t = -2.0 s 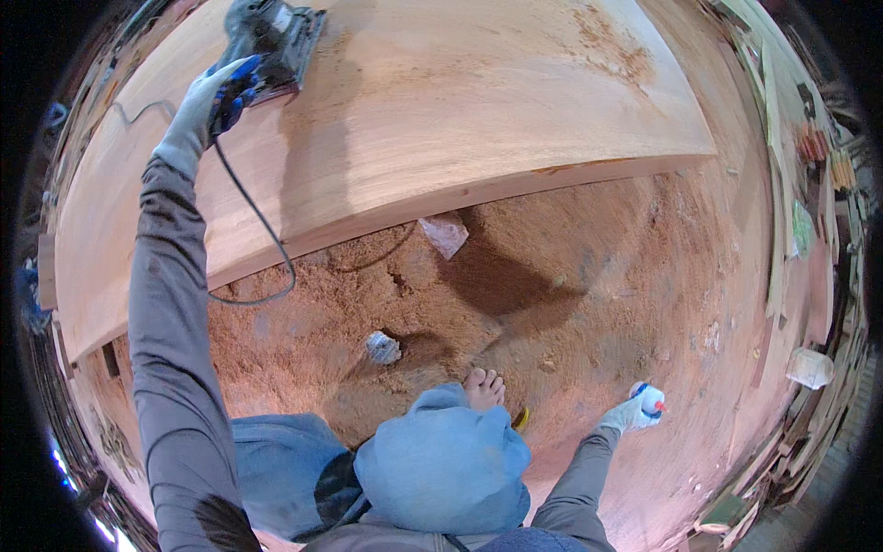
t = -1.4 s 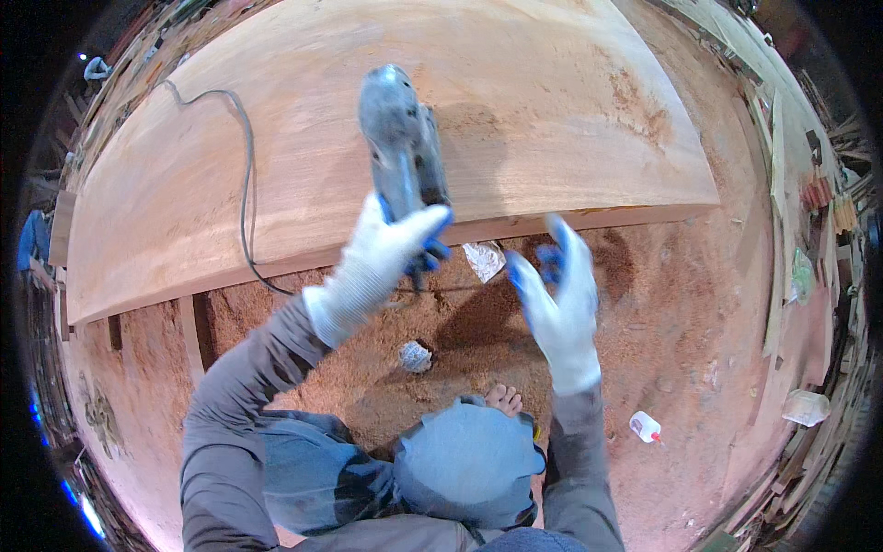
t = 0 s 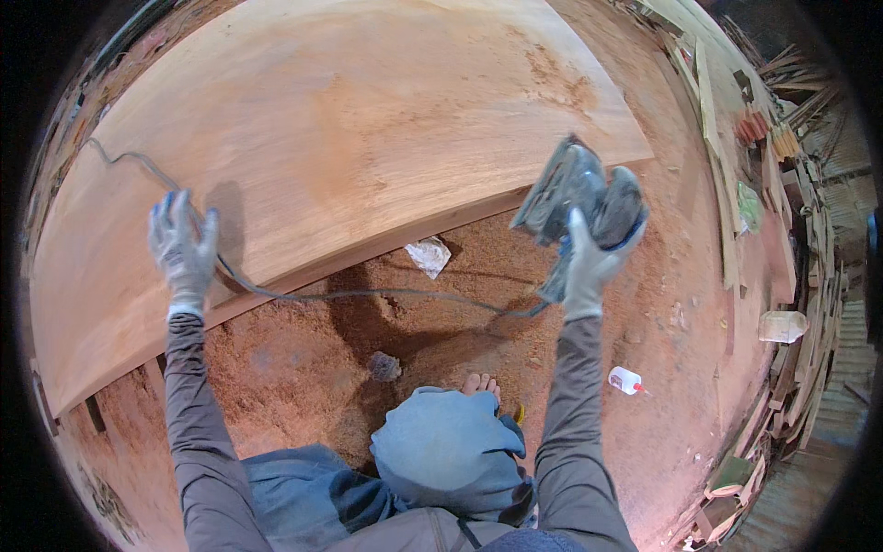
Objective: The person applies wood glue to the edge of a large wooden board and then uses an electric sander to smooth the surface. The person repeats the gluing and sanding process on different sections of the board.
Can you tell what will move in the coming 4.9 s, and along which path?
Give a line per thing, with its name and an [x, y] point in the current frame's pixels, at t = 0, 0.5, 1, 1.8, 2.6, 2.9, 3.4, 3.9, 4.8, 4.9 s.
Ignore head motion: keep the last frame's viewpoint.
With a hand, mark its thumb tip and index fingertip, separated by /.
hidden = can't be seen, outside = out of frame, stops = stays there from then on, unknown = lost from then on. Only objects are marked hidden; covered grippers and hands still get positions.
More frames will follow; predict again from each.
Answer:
grey electric sander: [579, 204] [509, 227] [609, 200] [609, 198] [479, 236] [568, 210] [389, 180] [614, 159] [471, 247] [487, 245]
grey power cord: [276, 294] [276, 282] [311, 268] [320, 266] [299, 283] [319, 286] [315, 287] [379, 230] [276, 265] [266, 266]
left hand: [206, 215]/[182, 194] [191, 214]/[173, 199] [208, 208]/[174, 197] [210, 198]/[189, 181] [209, 208]/[193, 192] [218, 210]/[197, 191] [216, 207]/[195, 188] [249, 196]/[223, 173] [245, 193]/[223, 170] [242, 194]/[219, 171]
right hand: [573, 212]/[637, 205] [490, 257]/[574, 233] [608, 202]/[657, 206] [606, 202]/[657, 197] [465, 283]/[531, 231] [557, 225]/[622, 197] [399, 212]/[423, 116] [609, 143]/[650, 112] [453, 285]/[504, 273] [487, 268]/[528, 265]

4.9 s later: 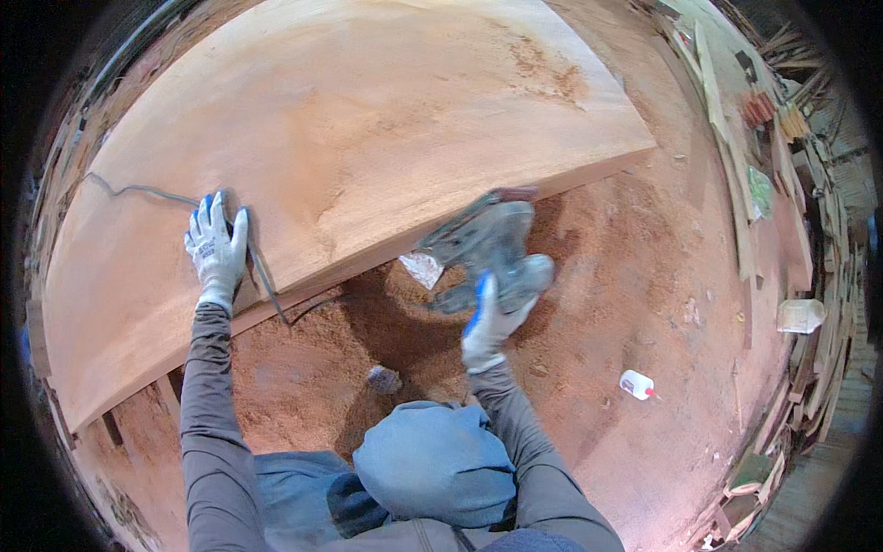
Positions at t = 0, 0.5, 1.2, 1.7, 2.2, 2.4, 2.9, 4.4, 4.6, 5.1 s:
grey electric sander: [490, 253] [487, 254] [654, 158] [503, 205] [636, 182] [673, 174] [612, 146] [208, 261] [339, 177] [414, 138]
grey power cord: [268, 283] [285, 269] [385, 226] [403, 224] [401, 254] [427, 210] [326, 205] [113, 383] [70, 386] [70, 407]
left hand: [243, 213]/[220, 192] [239, 215]/[217, 194] [250, 214]/[226, 194] [257, 204]/[232, 184] [244, 208]/[232, 186] [255, 205]/[242, 182] [279, 197]/[260, 184] [176, 361]/[181, 343] [195, 298]/[191, 273] [184, 304]/[159, 328]
right hand: [490, 277]/[534, 271] [503, 273]/[529, 261] [656, 133]/[688, 136] [494, 244]/[555, 186] [651, 176]/[675, 183] [692, 164]/[708, 179] [619, 128]/[623, 99] [208, 270]/[189, 206] [342, 177]/[324, 106] [436, 127]/[428, 69]

